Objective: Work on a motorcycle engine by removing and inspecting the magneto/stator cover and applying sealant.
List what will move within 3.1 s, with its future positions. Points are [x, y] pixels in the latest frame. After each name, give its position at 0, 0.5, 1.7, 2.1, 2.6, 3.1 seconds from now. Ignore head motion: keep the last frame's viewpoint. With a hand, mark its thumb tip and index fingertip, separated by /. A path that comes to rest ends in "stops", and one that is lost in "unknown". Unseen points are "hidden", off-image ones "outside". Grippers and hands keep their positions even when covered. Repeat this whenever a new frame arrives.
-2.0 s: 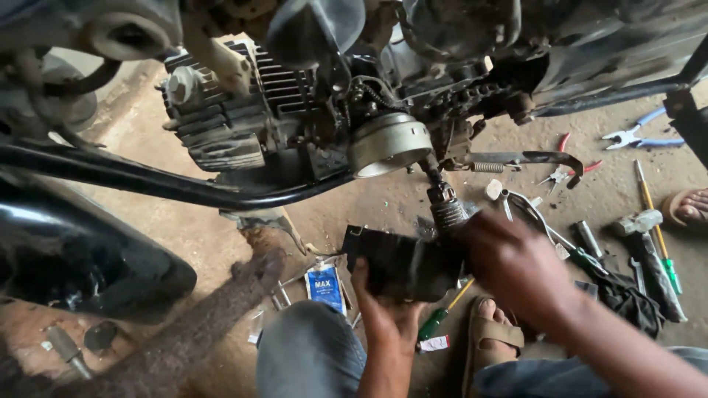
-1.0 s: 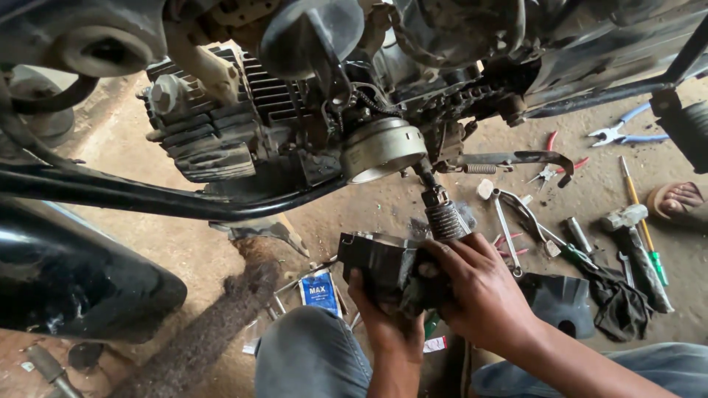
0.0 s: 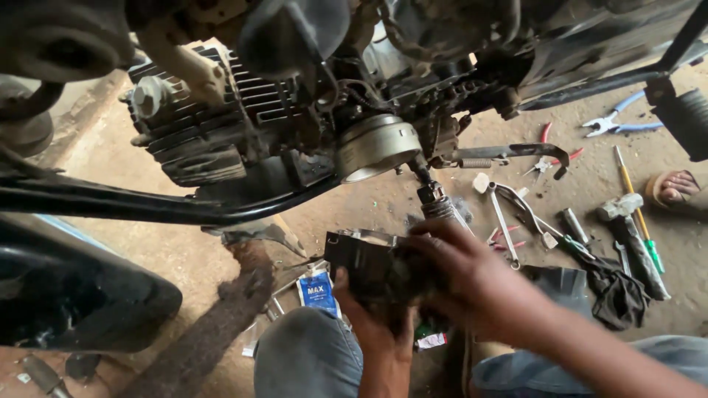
black stator cover with copper coils: [374, 271] [405, 265] [386, 319] [375, 320] [410, 354] [385, 286]
dark crumpled rag: [412, 274] [426, 271] [487, 281] [451, 322] stops
left hand: [338, 276]/[369, 252] [347, 279]/[377, 254] [291, 312]/[313, 281] [284, 309]/[304, 268] [304, 297]/[324, 262] [301, 286]/[303, 263]
right hand: [428, 290]/[411, 239] [443, 282]/[419, 238] [492, 259]/[488, 246] [494, 272]/[488, 269] [409, 248]/[398, 254] [409, 261]/[399, 262]

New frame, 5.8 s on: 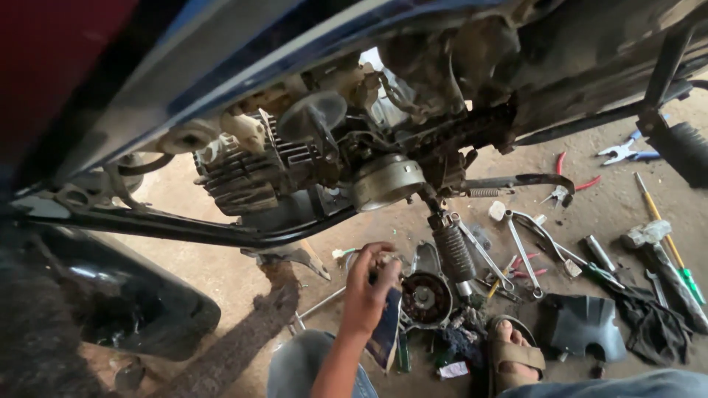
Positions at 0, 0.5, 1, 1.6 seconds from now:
blue MAX spout pouch: [385, 321] [393, 327] [404, 309] [369, 311]
red SGA plastic parts packet: hidden hidden [613, 215] [554, 304]
left hand: [395, 264]/[392, 253] [410, 266]/[404, 258] [411, 260]/[403, 253] [470, 299]/[458, 283]

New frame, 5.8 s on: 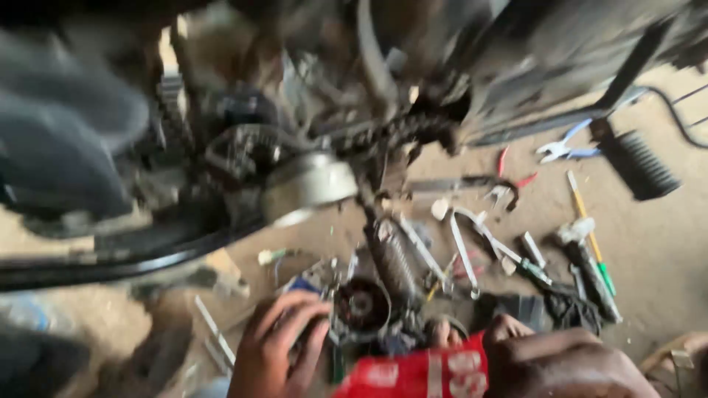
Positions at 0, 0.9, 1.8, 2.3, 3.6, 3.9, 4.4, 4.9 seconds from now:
red SGA plastic parts packet: [426, 374] outside [384, 397] [368, 377] [467, 337] [457, 321] [399, 328] [398, 338]
left hand: [327, 329]/[325, 315] outside/[383, 389] [350, 354]/[347, 348] [298, 325]/[302, 322] [216, 290]/[233, 288] [327, 353]/[334, 299] [336, 326]/[342, 317] [336, 353]/[353, 324]
right hand: outside outside/[409, 351] [440, 396]/[436, 382] [458, 394]/[448, 387] [524, 357]/[517, 318] [526, 349]/[509, 306] [494, 346]/[485, 309] [482, 335]/[492, 324]

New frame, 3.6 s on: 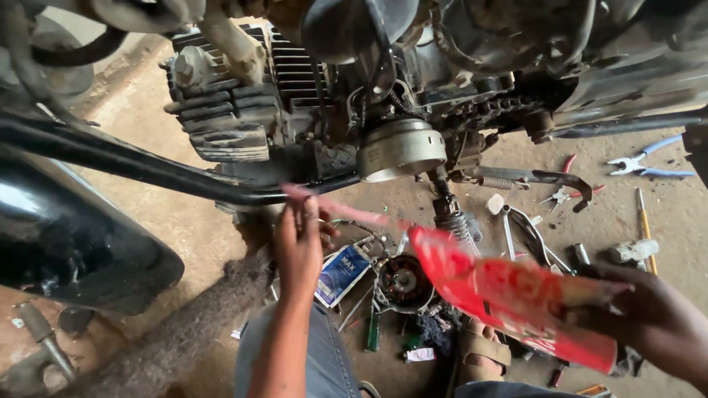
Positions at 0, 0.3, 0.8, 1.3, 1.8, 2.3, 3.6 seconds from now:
red SGA plastic parts packet: [514, 298] [508, 280] [466, 257] [473, 255] [467, 261] [458, 269] [436, 307]
left hand: [311, 200]/[320, 205] [405, 261]/[411, 225] [409, 248]/[416, 241] [414, 261]/[428, 244] [417, 270]/[428, 245] [419, 273]/[434, 250] [415, 288]/[430, 272]
right hand: [571, 322]/[567, 290] [576, 312]/[564, 274] [555, 287]/[551, 257] [554, 263]/[567, 252] [537, 269]/[545, 243] [528, 267]/[533, 252] [509, 300]/[502, 282]

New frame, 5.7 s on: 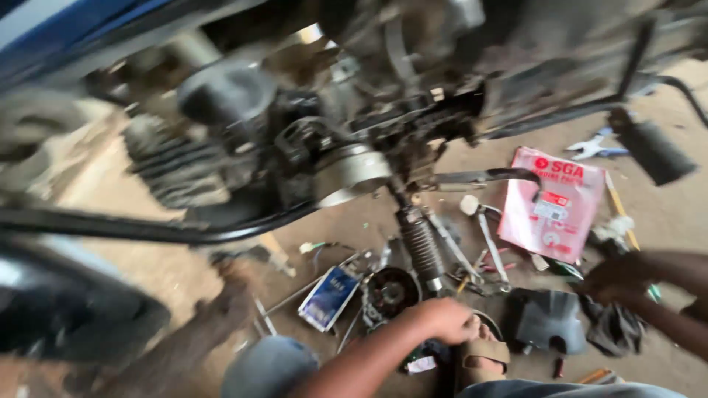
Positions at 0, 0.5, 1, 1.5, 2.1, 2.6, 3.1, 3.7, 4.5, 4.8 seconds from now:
blue MAX spout pouch: [329, 296] [329, 296] [329, 296] [329, 296] [374, 319] [428, 347] [324, 319] [325, 312] [326, 325] [320, 329]
thin beige cover gasket: hidden [333, 279] [338, 285] [299, 288] [299, 296] [299, 302] [301, 254] stops
left hand: [473, 332]/[465, 321] [330, 314]/[341, 278] [324, 283]/[325, 278] [319, 298]/[310, 303] [292, 280]/[293, 274] [307, 270]/[306, 267] [335, 295]/[335, 275] [350, 289]/[345, 276] [356, 286]/[355, 279] [355, 289]/[354, 281]
right hand: [634, 289]/[618, 282] [424, 244]/[410, 234] [436, 263]/[426, 249] [400, 302]/[394, 301] [345, 257]/[344, 252] [424, 316]/[415, 310] [365, 283]/[350, 272] [364, 272]/[366, 257] [371, 271]/[359, 257] [353, 282]/[339, 263]

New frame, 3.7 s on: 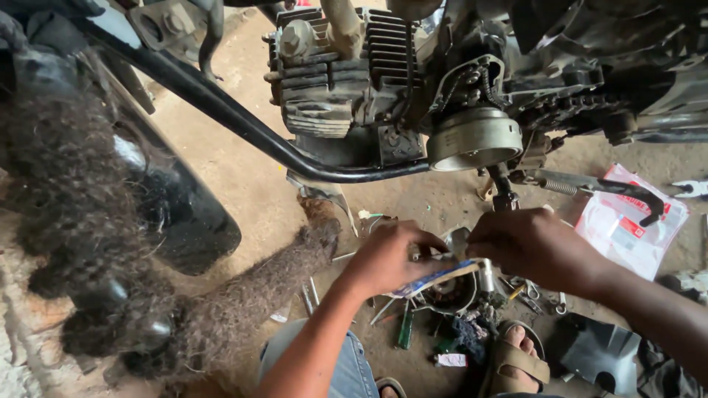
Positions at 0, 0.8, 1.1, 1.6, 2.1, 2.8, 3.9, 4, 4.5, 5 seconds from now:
blue MAX spout pouch: [436, 276] [430, 291] [432, 291] [428, 266] [441, 240] [451, 265] [447, 283] [445, 284] [427, 262] [400, 254]
small white screw cap: hidden [458, 249] [455, 252] hidden hidden hidden hidden hidden hidden [428, 329]
left hand: [444, 266]/[438, 253] [448, 265]/[444, 259] [449, 268]/[446, 261] [434, 241]/[429, 232] [431, 239]/[427, 234] [442, 263]/[432, 249] [447, 263]/[439, 244] [446, 264]/[437, 244] [424, 245]/[421, 232] [401, 238]/[401, 220]
right hand: [471, 251]/[471, 238] [477, 253]/[465, 237] [464, 257]/[451, 236] [481, 229]/[469, 224] [460, 269]/[449, 260] [461, 266]/[454, 248] [464, 261]/[463, 244] [465, 259]/[464, 242] [457, 255]/[457, 239] [445, 340]/[416, 322]

